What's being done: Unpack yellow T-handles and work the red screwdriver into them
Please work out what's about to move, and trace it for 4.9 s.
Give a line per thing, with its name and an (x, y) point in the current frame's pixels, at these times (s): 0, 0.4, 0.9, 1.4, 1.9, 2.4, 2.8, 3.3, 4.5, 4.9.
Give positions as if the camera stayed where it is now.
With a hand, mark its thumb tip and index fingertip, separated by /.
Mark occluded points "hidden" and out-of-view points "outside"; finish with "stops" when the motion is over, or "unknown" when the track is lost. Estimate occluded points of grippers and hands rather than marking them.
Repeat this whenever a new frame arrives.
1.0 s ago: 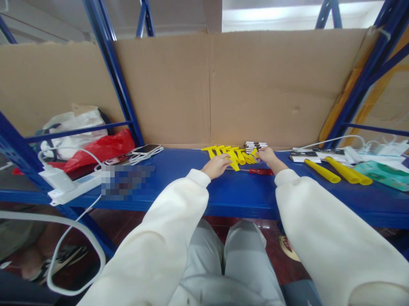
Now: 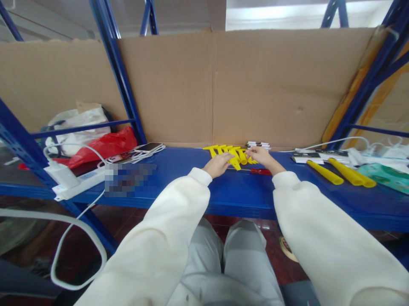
yellow T-handle: (234, 161) (233, 157) (241, 153) (244, 151) (238, 143) (205, 151) stops
left hand: (229, 163)/(235, 158) (229, 161)/(235, 149) (229, 164)/(231, 154) (230, 162)/(232, 153) (227, 156)/(229, 145) (206, 154)/(203, 151) (207, 160)/(207, 155) (215, 164)/(210, 156) (211, 160)/(212, 156) (213, 159)/(213, 152)
right hand: (246, 152)/(245, 156) (235, 162)/(237, 163) (259, 146)/(258, 147) (262, 144)/(262, 145) (266, 138)/(265, 143) (259, 142)/(261, 146) stops

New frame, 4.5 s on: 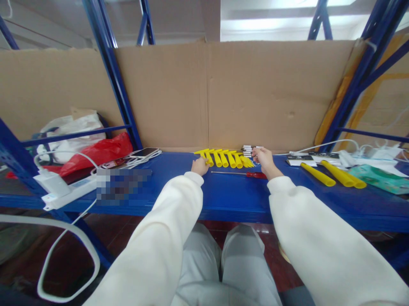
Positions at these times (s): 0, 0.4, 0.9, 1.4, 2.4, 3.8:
yellow T-handle: (317, 173) (317, 173) (322, 176) (305, 166) (225, 154) (218, 157)
black and white packaging card: (301, 161) (301, 161) (300, 159) (297, 157) (222, 147) (220, 148)
left hand: (208, 164)/(209, 160) (210, 163)/(210, 156) (208, 159)/(214, 154) (208, 161)/(214, 155) (212, 154)/(213, 150) (210, 147)/(213, 144)
right hand: (252, 149)/(253, 151) (254, 148)/(255, 149) (289, 165)/(296, 163) (287, 162)/(289, 158) (230, 159)/(225, 150) (226, 153)/(229, 156)

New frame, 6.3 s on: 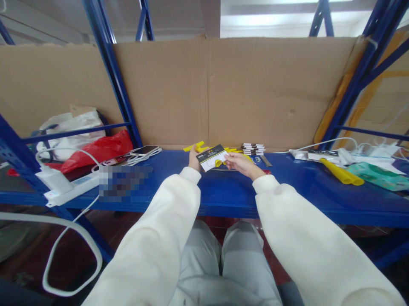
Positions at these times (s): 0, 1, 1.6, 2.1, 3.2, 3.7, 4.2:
yellow T-handle: (201, 151) (207, 159) (212, 165) (212, 166) (202, 166) stops
black and white packaging card: (213, 157) (251, 138) (253, 143) stops
red-handled screwdriver: (244, 172) (244, 172) (244, 172) (244, 172) (248, 172) (248, 171) (250, 160)
left hand: (207, 142)/(201, 141) (207, 150)/(204, 145) (215, 154)/(212, 148) (217, 153)/(212, 148) (206, 154)/(207, 150) (207, 153)/(207, 151) (208, 154)/(210, 153)
right hand: (221, 156)/(226, 160) (259, 140)/(262, 138) (258, 139)/(262, 140) (260, 144)/(263, 141) (248, 177)/(251, 173) (247, 175)/(250, 172) (250, 163)/(251, 162)

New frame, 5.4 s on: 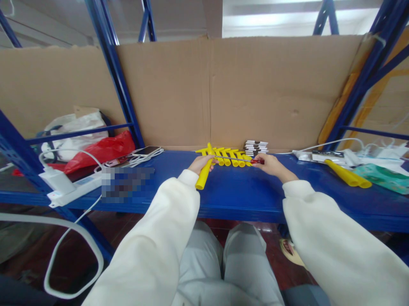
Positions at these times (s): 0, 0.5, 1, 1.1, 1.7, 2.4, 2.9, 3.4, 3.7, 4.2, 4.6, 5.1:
left hand: (214, 156)/(217, 157) (214, 156)/(217, 156) (216, 156)/(217, 156) (215, 157)/(218, 157) (215, 157)/(218, 157) (214, 157)/(218, 158) (216, 159)/(220, 160) (218, 161)/(221, 164) (219, 163)/(221, 165) stops
right hand: (252, 164)/(253, 162) (253, 164)/(253, 162) (253, 163)/(253, 162) (253, 164)/(253, 162) (253, 164)/(253, 162) (253, 164)/(253, 162) (254, 164)/(254, 163) (256, 166)/(257, 164) (256, 169)/(255, 167) (257, 171)/(256, 170) stops

